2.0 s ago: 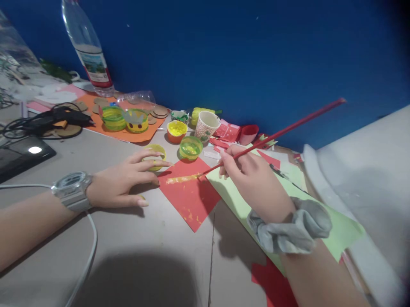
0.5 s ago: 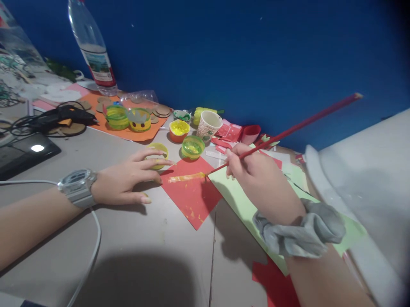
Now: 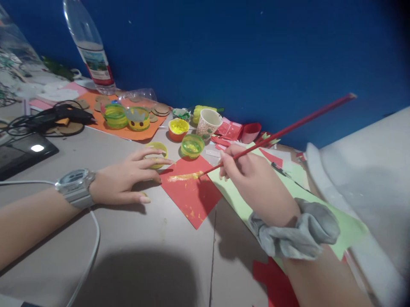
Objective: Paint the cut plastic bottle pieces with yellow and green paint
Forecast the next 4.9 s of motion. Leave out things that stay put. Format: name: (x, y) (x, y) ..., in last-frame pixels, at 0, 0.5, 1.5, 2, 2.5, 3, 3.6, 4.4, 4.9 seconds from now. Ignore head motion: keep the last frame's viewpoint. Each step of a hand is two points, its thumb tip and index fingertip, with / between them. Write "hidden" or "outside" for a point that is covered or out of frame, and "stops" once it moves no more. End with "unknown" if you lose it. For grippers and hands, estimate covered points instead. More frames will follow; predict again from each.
long red paintbrush: (275, 136) (251, 152) (292, 132) (271, 136) (247, 149) (282, 136) (304, 129) (275, 145) (301, 134)
right hand: (223, 154)/(229, 173) (210, 156)/(212, 174) (234, 144)/(235, 161) (229, 147)/(233, 166) (213, 151)/(214, 170) (231, 143)/(232, 159) (233, 147)/(237, 163) (219, 151)/(221, 168) (231, 147)/(235, 162)

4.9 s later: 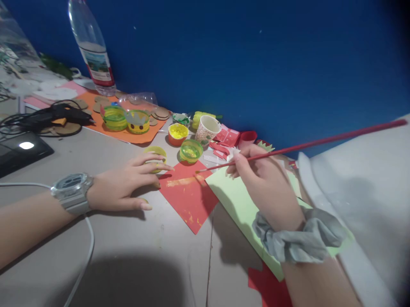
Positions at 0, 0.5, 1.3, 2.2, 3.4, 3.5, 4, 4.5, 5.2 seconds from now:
long red paintbrush: (298, 148) (269, 149) (271, 148) (262, 157) (260, 153) (273, 152) (245, 161) (237, 168) (237, 166)
right hand: (232, 155)/(235, 170) (232, 156)/(235, 172) (241, 149)/(243, 165) (224, 156)/(224, 171) (226, 159)/(229, 172) (230, 160)/(235, 172) (216, 163)/(218, 175) (208, 167)/(207, 178) (210, 166)/(211, 178)

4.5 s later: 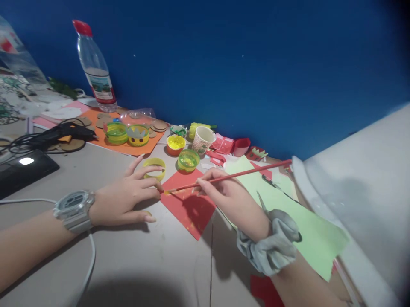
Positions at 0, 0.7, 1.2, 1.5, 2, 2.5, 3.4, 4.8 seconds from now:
long red paintbrush: (229, 177) (229, 175) (263, 168) (248, 177) (242, 185) (272, 167) (231, 174) (329, 156)
left hand: (158, 221)/(158, 204) (155, 220)/(156, 204) (159, 219)/(157, 204) (159, 219)/(158, 203) (159, 221)/(158, 204) (158, 222)/(158, 203) (157, 223)/(159, 203) (153, 216)/(172, 177)
right hand: (202, 177)/(203, 187) (204, 176)/(206, 187) (219, 174)/(220, 184) (214, 182)/(219, 191) (205, 186)/(206, 195) (222, 174)/(223, 183) (207, 178)/(208, 192) (266, 148)/(263, 164)

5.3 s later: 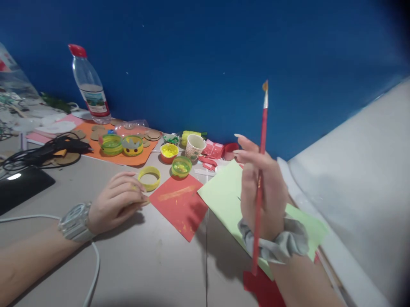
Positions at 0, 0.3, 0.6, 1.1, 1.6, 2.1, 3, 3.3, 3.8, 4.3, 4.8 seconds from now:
long red paintbrush: (261, 175) (299, 199) (231, 192) (221, 200) (228, 207) (224, 208) (221, 213) (223, 217) (223, 220) stops
left hand: (140, 199)/(144, 201) (136, 210)/(144, 207) (130, 237)/(153, 214) (151, 239)/(162, 218) (152, 224)/(160, 215) stops
right hand: (246, 167)/(235, 151) (256, 159)/(245, 150) (225, 185)/(212, 192) (200, 192)/(195, 206) (201, 197)/(196, 204) (198, 202)/(195, 210) (196, 207)/(191, 219) (194, 205)/(192, 220) (194, 208)/(191, 214) (193, 212)/(194, 214) (193, 214)/(195, 212)

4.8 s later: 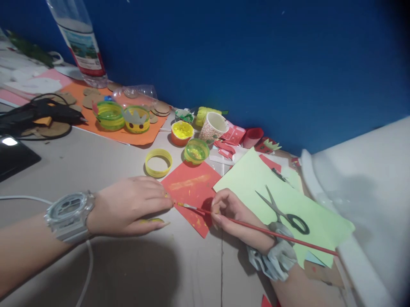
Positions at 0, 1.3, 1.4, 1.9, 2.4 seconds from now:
long red paintbrush: (254, 227) (250, 199) (250, 199) (251, 204) (303, 174)
right hand: (214, 212)/(215, 208) (217, 198)/(216, 206) (216, 198)/(217, 205) (219, 202)/(217, 205) (281, 145)/(248, 148)

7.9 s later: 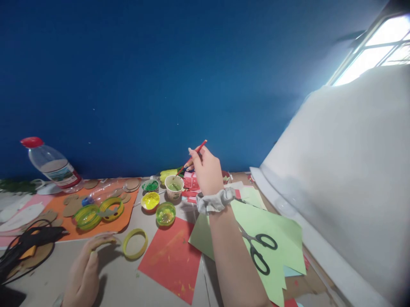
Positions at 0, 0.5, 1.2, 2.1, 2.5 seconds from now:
left hand: (95, 249)/(111, 241) (96, 249)/(112, 242) (103, 249)/(114, 242) stops
right hand: (191, 148)/(190, 157) (189, 151)/(186, 158) (182, 156)/(185, 166) (188, 151)/(185, 158) (186, 155)/(184, 163)

